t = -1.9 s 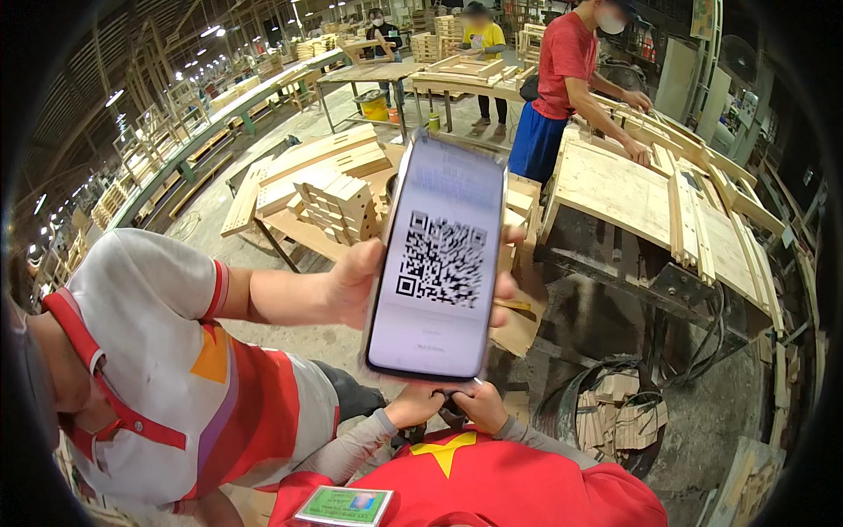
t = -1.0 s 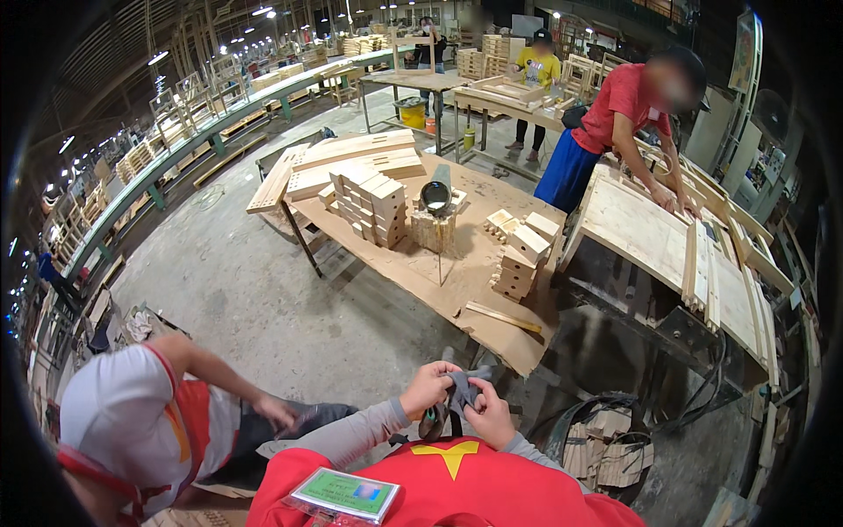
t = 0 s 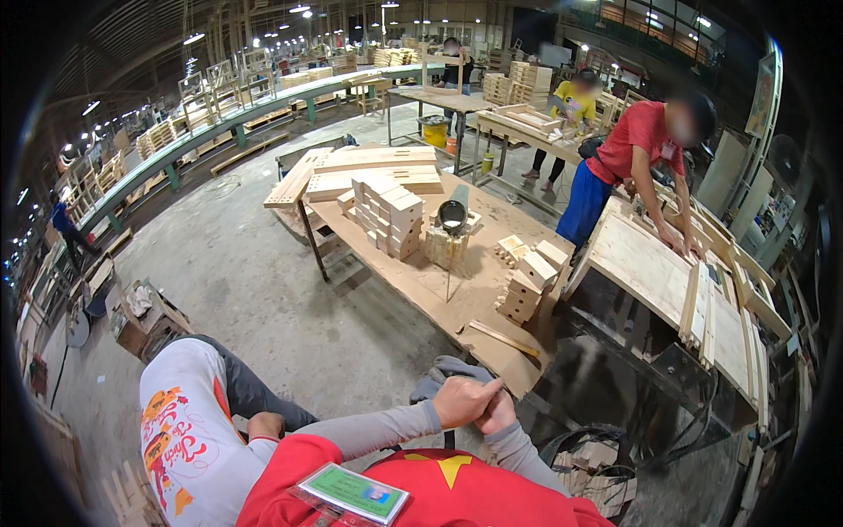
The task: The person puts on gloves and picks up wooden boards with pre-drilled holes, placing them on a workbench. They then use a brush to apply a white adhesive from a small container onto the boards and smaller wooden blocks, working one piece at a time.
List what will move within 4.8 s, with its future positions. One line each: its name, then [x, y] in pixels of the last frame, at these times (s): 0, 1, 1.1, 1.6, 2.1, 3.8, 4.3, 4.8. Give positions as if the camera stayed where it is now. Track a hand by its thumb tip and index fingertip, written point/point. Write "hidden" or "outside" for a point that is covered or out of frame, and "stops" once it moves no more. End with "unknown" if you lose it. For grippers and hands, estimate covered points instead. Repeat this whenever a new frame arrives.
left hand: [490, 395]/[498, 384] [507, 397]/[519, 377] [497, 394]/[508, 374] [509, 397]/[517, 378] [505, 389]/[516, 378] [525, 396]/[520, 386] [531, 413]/[531, 402] [453, 300]/[480, 322]
right hand: [489, 379]/[473, 377] [495, 350]/[476, 338] [489, 344]/[460, 337] [500, 341]/[472, 332] [506, 317]/[463, 308] [619, 330]/[581, 274] [630, 332]/[592, 366] [534, 363]/[516, 347]

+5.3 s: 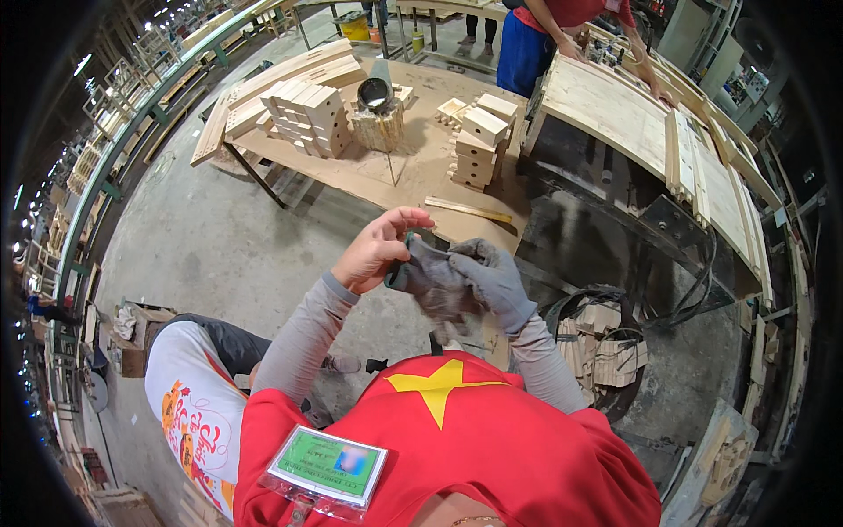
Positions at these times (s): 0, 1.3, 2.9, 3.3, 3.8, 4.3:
left hand: [408, 254]/[427, 217] [466, 288]/[456, 281] [454, 219]/[466, 236] [444, 224]/[459, 177] [481, 258]/[518, 231] [452, 196]/[483, 252]
right hand: [455, 263]/[451, 255] [442, 287]/[444, 278] [392, 298]/[410, 300] [427, 271]/[418, 275] [450, 275]/[429, 267] [431, 298]/[419, 270]

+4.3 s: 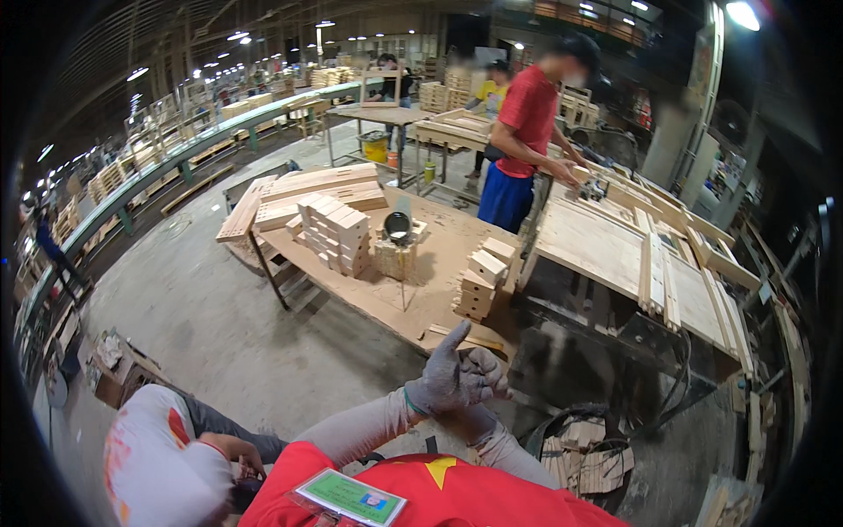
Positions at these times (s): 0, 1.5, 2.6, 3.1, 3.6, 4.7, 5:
left hand: [466, 321]/[487, 363] [418, 366]/[410, 398] [234, 303]/[231, 322] [223, 244]/[224, 253] [213, 224]/[210, 230] [228, 230]/[236, 236] [229, 229]/[235, 234]
right hand: [435, 404]/[427, 381] [441, 386]/[430, 379] [332, 318]/[330, 315] [297, 271]/[297, 273] [268, 252]/[269, 254] [232, 248]/[246, 256] [239, 236]/[251, 243]

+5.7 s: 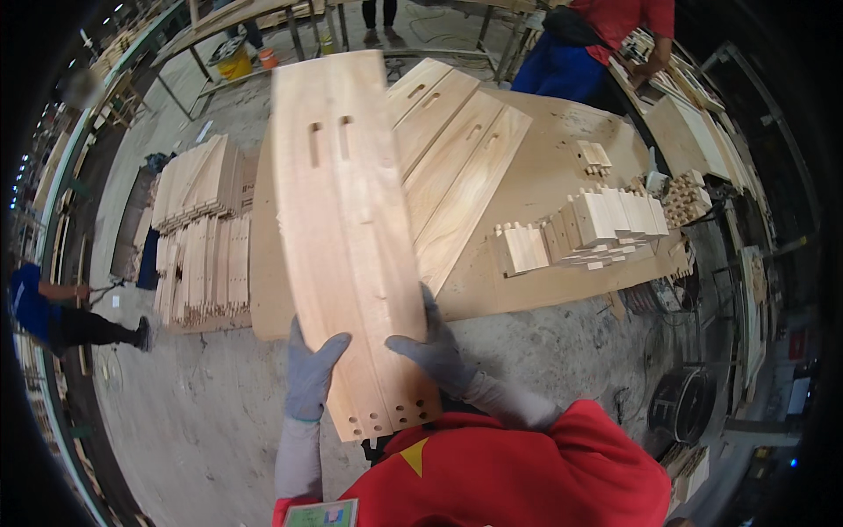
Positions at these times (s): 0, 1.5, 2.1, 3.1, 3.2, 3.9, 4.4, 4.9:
pair of drilled wooden boards: [353, 237] [349, 152] [372, 143] [406, 125] stops
left hand: [346, 336]/[321, 307] [291, 264]/[270, 202] [314, 245]/[296, 182] [321, 292]/[333, 258] [332, 307]/[345, 275] [342, 355]/[355, 341] [408, 493]/[416, 485] outside
right hand: [393, 340]/[414, 286] [342, 302]/[379, 249] [346, 247]/[382, 199] [434, 299]/[468, 296] [426, 312]/[451, 304] [413, 405]/[423, 392] outside [351, 526]/[352, 520]

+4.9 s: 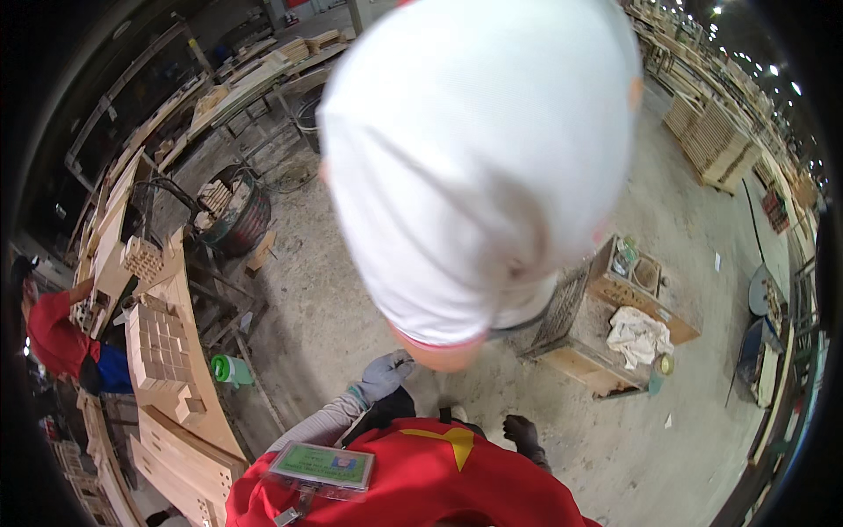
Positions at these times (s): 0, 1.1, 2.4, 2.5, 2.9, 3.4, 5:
curved drilled wooden board: hidden [423, 96] [423, 96] [423, 96] [425, 95] [432, 92] [446, 96]
left hand: [413, 367]/[413, 358] [295, 218]/[301, 218] [341, 115]/[343, 122] [341, 117]/[343, 124] [344, 121]/[346, 127] [375, 118]/[376, 124] [397, 126]/[399, 137]
right hand: [507, 417]/[505, 416] [380, 253]/[386, 256] [390, 124]/[395, 136] [393, 123]/[402, 139] [400, 117]/[409, 134] [414, 121]/[412, 126] [432, 136]/[435, 139]

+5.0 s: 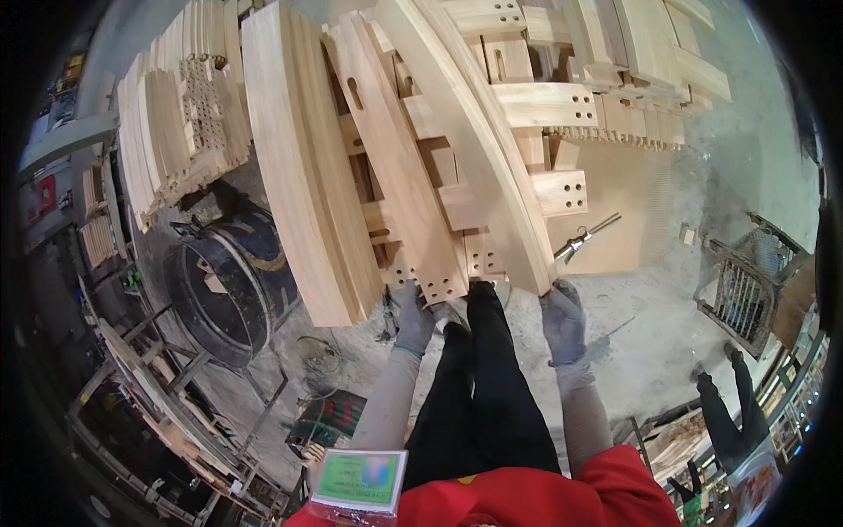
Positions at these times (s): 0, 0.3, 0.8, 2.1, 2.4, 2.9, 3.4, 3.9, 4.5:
curved drilled wooden board: [468, 138] [476, 161] [458, 164] hidden hidden hidden hidden hidden hidden
curved slotted wooden board: [398, 158] [403, 175] stops
green air hose: [407, 314] [407, 314] [407, 314] [407, 314] [407, 314] [385, 289] [399, 296] [410, 322] [569, 347]
left hand: [407, 279]/[426, 274] [449, 310]/[456, 314] [459, 320]/[463, 319] [376, 396]/[377, 389] [371, 408]/[370, 400] [377, 415]/[374, 412] [406, 426]/[408, 424] [389, 435]/[389, 431] [375, 415]/[371, 407]
right hand: [558, 290]/[554, 275] [551, 276]/[528, 278] [525, 291]/[534, 264] [513, 360]/[517, 346] [462, 353]/[466, 342] [391, 302]/[390, 299] [408, 333]/[405, 325] [410, 359]/[413, 352] [591, 375]/[597, 374]

